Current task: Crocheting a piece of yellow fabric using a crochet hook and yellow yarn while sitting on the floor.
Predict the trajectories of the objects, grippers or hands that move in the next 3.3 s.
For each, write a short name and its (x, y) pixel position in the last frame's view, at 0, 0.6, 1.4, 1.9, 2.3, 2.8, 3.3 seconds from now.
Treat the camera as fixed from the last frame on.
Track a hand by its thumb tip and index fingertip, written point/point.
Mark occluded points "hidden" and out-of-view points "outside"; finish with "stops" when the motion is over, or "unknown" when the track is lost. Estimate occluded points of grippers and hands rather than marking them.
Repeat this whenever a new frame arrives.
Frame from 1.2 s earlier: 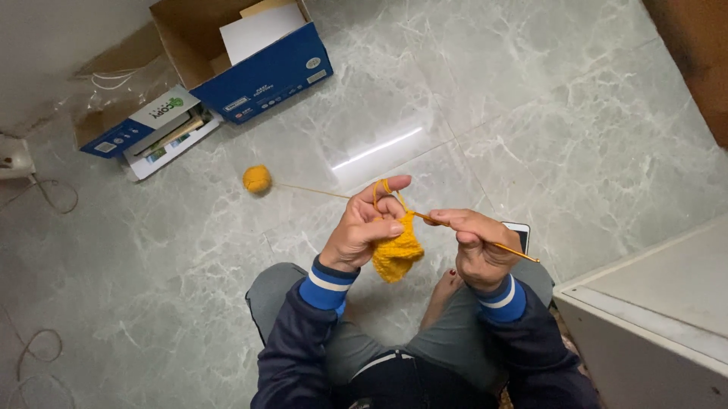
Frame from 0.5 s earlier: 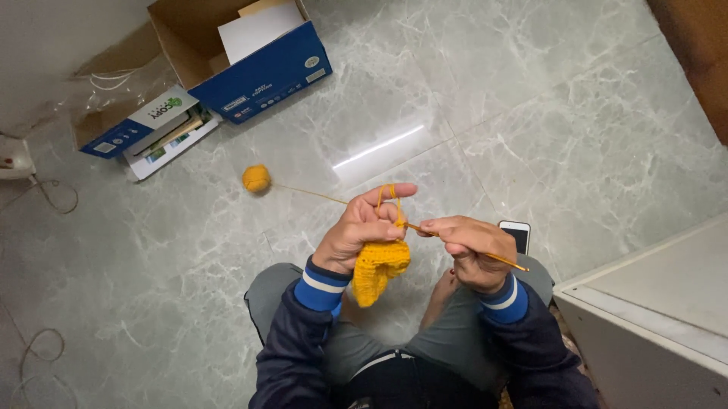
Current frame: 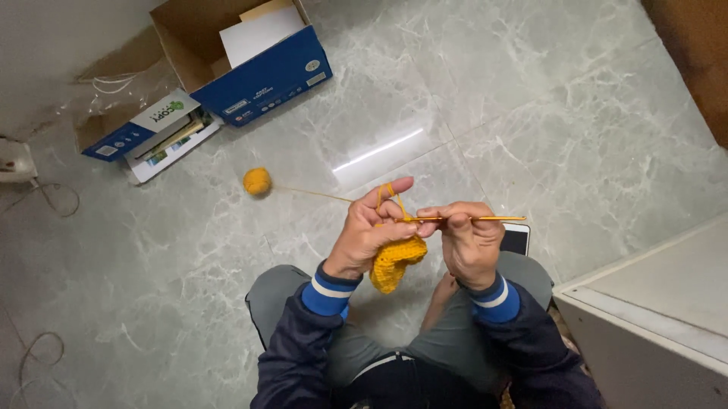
yellow crocheted fabric piece: (395, 260) (386, 276) (415, 256) (384, 258) (346, 204) (343, 213) (336, 212)
golden crochet hook: (465, 218) (472, 239) (469, 220) (425, 223) (339, 129) (336, 140) (330, 138)
left hand: (411, 231)/(405, 183) (397, 242)/(412, 193) (428, 236)/(424, 198) (382, 223)/(385, 223) (317, 161)/(321, 158) (316, 168)/(320, 164) (311, 170)/(315, 166)
right hand: (462, 217)/(447, 214) (462, 245)/(447, 230) (446, 214)/(438, 210) (464, 235)/(465, 197) (487, 245)/(499, 228) (474, 249)/(483, 233) (477, 362)/(463, 365)

